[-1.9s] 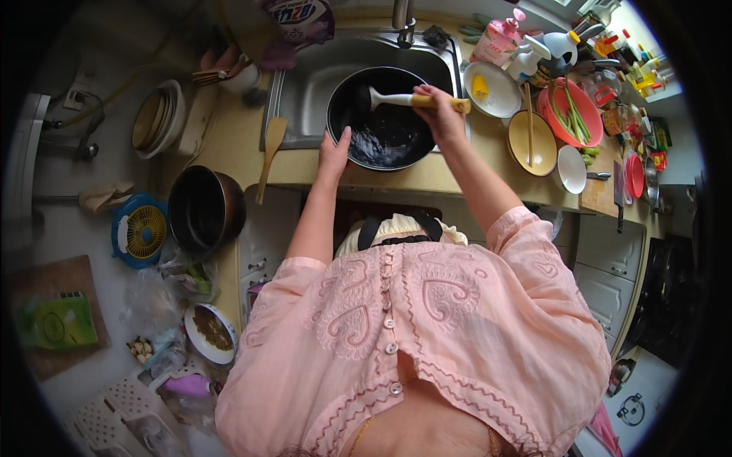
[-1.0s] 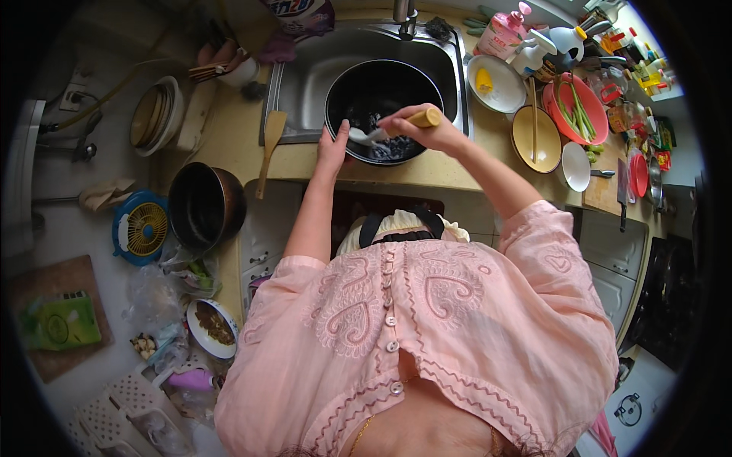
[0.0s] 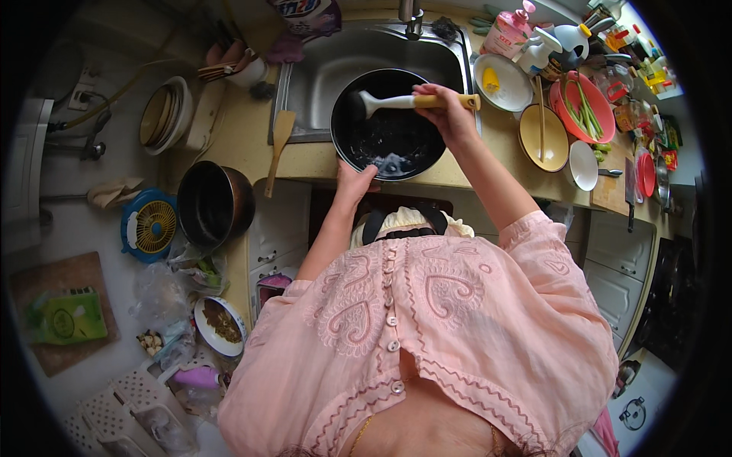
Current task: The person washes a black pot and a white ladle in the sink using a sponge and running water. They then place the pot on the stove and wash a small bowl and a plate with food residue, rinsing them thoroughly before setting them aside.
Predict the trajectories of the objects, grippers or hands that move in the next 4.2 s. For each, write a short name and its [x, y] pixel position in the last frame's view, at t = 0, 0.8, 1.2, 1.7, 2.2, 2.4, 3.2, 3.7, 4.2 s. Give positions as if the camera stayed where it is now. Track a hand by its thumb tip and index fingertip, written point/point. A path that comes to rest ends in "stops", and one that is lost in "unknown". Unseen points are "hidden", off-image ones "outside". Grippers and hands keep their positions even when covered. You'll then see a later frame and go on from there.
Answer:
black pot with silver rim: [389, 125] [388, 125] [384, 126] [387, 123] [380, 121] [389, 121] [396, 118] [397, 118] [401, 108]
white dish brush with wooden handle: [413, 102] [412, 105] [396, 127] [402, 142] [407, 139] [391, 159] [428, 125] [402, 131] [415, 143]
left hand: [371, 166]/[356, 145] [383, 172]/[372, 153] [362, 159]/[344, 146] [356, 154]/[349, 135] [349, 155]/[343, 137] [356, 154]/[353, 139] [360, 147]/[352, 134] [360, 143]/[354, 133] [363, 127]/[361, 120]
right hand: [437, 89]/[425, 87] [425, 90]/[413, 88] [400, 109]/[392, 114] [397, 141]/[395, 146] [413, 144]/[414, 142] [395, 170]/[393, 168] [431, 141]/[427, 139] [416, 153]/[405, 147] [419, 154]/[402, 150]

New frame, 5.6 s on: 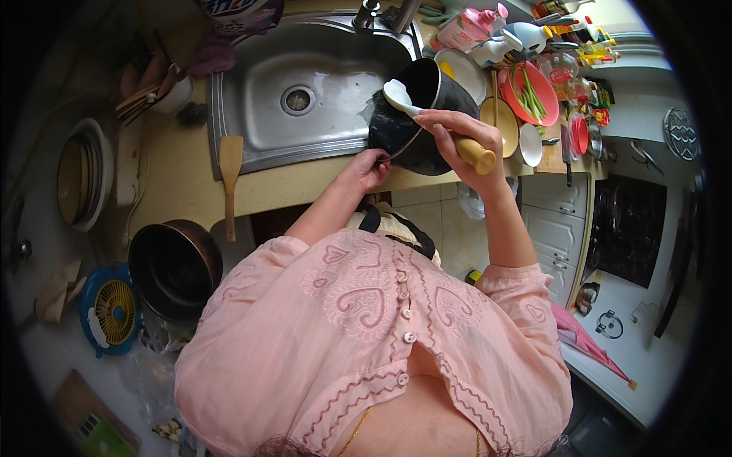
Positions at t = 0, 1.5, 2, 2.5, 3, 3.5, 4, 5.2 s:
black pot with silver rim: [421, 118] [394, 101] [366, 106] [358, 108] [357, 109] [342, 112] stops
white dish brush with wooden handle: [437, 126] [411, 127] [383, 128] [378, 112] stops
left hand: [387, 152]/[385, 155] [362, 142]/[363, 134] [323, 135]/[315, 126] [318, 135]/[315, 129] [319, 136]/[316, 130] [310, 145]/[305, 141] [310, 144]/[302, 138] [312, 140]/[302, 132]
right hand: [435, 131]/[428, 120] [412, 141]/[406, 132] [376, 156]/[371, 137] [393, 41]/[383, 24] [354, 34]/[349, 32] [363, 31]/[358, 31] [366, 38]/[352, 27] [375, 47]/[358, 27]

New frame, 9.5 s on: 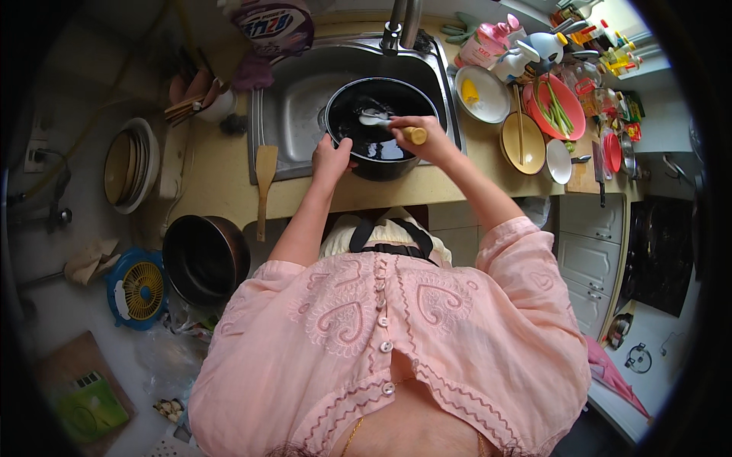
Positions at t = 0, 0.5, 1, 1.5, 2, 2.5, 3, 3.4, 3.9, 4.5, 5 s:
white dish brush with wooden handle: [392, 127] [401, 124] [404, 120] [432, 108] [395, 112] [393, 116] [379, 143] [399, 111] [390, 151] [392, 153] [415, 153]
left hand: [347, 140]/[344, 138] [344, 138]/[341, 136] [348, 140]/[343, 140] [345, 137]/[340, 137] [346, 140]/[340, 137] [347, 143]/[341, 142] [350, 145]/[342, 142] [351, 142]/[343, 139] [351, 154]/[343, 142] [350, 164]/[335, 149] [351, 170]/[333, 151]
right hand: [396, 136]/[393, 129] [401, 132]/[398, 126] [418, 140]/[408, 134] [452, 137]/[437, 129] [397, 113]/[398, 109] [407, 91]/[400, 99] [392, 155]/[381, 151] [423, 137]/[409, 134] [402, 163]/[393, 159] [403, 155]/[395, 151] [424, 144]/[417, 148]

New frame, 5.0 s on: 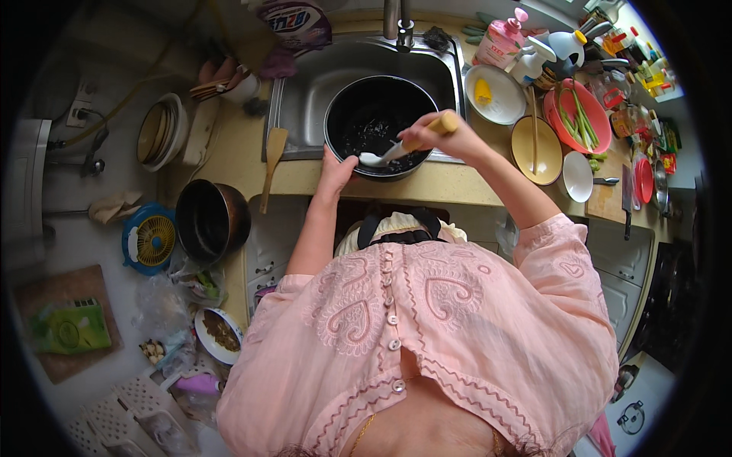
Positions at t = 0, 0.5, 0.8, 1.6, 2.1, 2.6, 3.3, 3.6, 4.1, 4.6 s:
black pot with silver rim: [381, 127] [382, 125] [388, 124] [386, 124] [392, 123] [390, 119] [396, 119] stops
white dish brush with wooden handle: [407, 144] [416, 136] [394, 124] [390, 131] [422, 124] [426, 103] [418, 135] [412, 111] [467, 106] [408, 105]
left hand: [353, 158]/[341, 139] [351, 141]/[342, 129] [354, 140]/[346, 128] [354, 142]/[344, 127] [360, 139]/[350, 122] [362, 135]/[350, 120] [367, 138]/[353, 120] stops
right hand: [413, 134]/[408, 138] [416, 146]/[410, 144] [398, 138]/[392, 131] [401, 136]/[394, 130] [425, 116]/[425, 116] [434, 123]/[431, 119] [425, 135]/[421, 132] [414, 115]/[412, 108] [471, 103]/[471, 100] [409, 105]/[411, 103]

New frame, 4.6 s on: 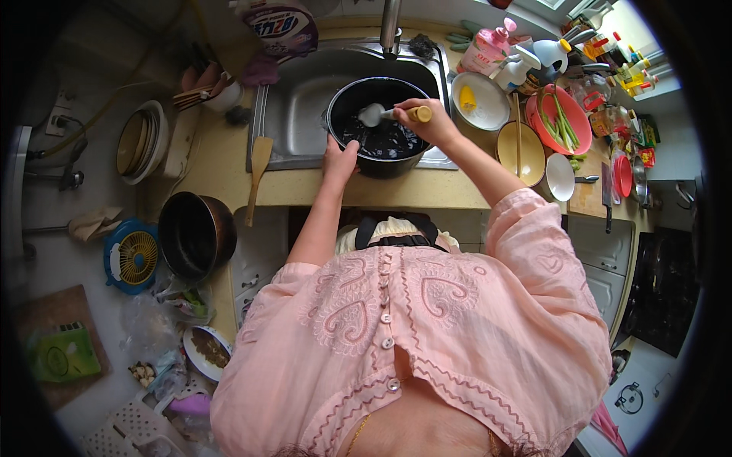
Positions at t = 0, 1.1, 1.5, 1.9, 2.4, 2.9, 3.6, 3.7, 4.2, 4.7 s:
white dish brush with wooden handle: [396, 114] [400, 133] [396, 133] [391, 111] [380, 106] [365, 144] [385, 128] [380, 121] [413, 114] [378, 129]
left hand: [355, 144]/[341, 130] [351, 146]/[337, 131] [351, 147]/[338, 132] [352, 151]/[337, 135] [350, 151]/[335, 135] [339, 154]/[328, 139] [338, 146]/[327, 134] stops
right hand: [397, 114]/[398, 111] [409, 147]/[395, 139] [402, 147]/[389, 134] [412, 94]/[406, 100] [392, 91]/[386, 94] [377, 159]/[367, 153] [388, 147]/[380, 141] [392, 151]/[381, 142] [425, 145]/[416, 138] [393, 147]/[381, 143]

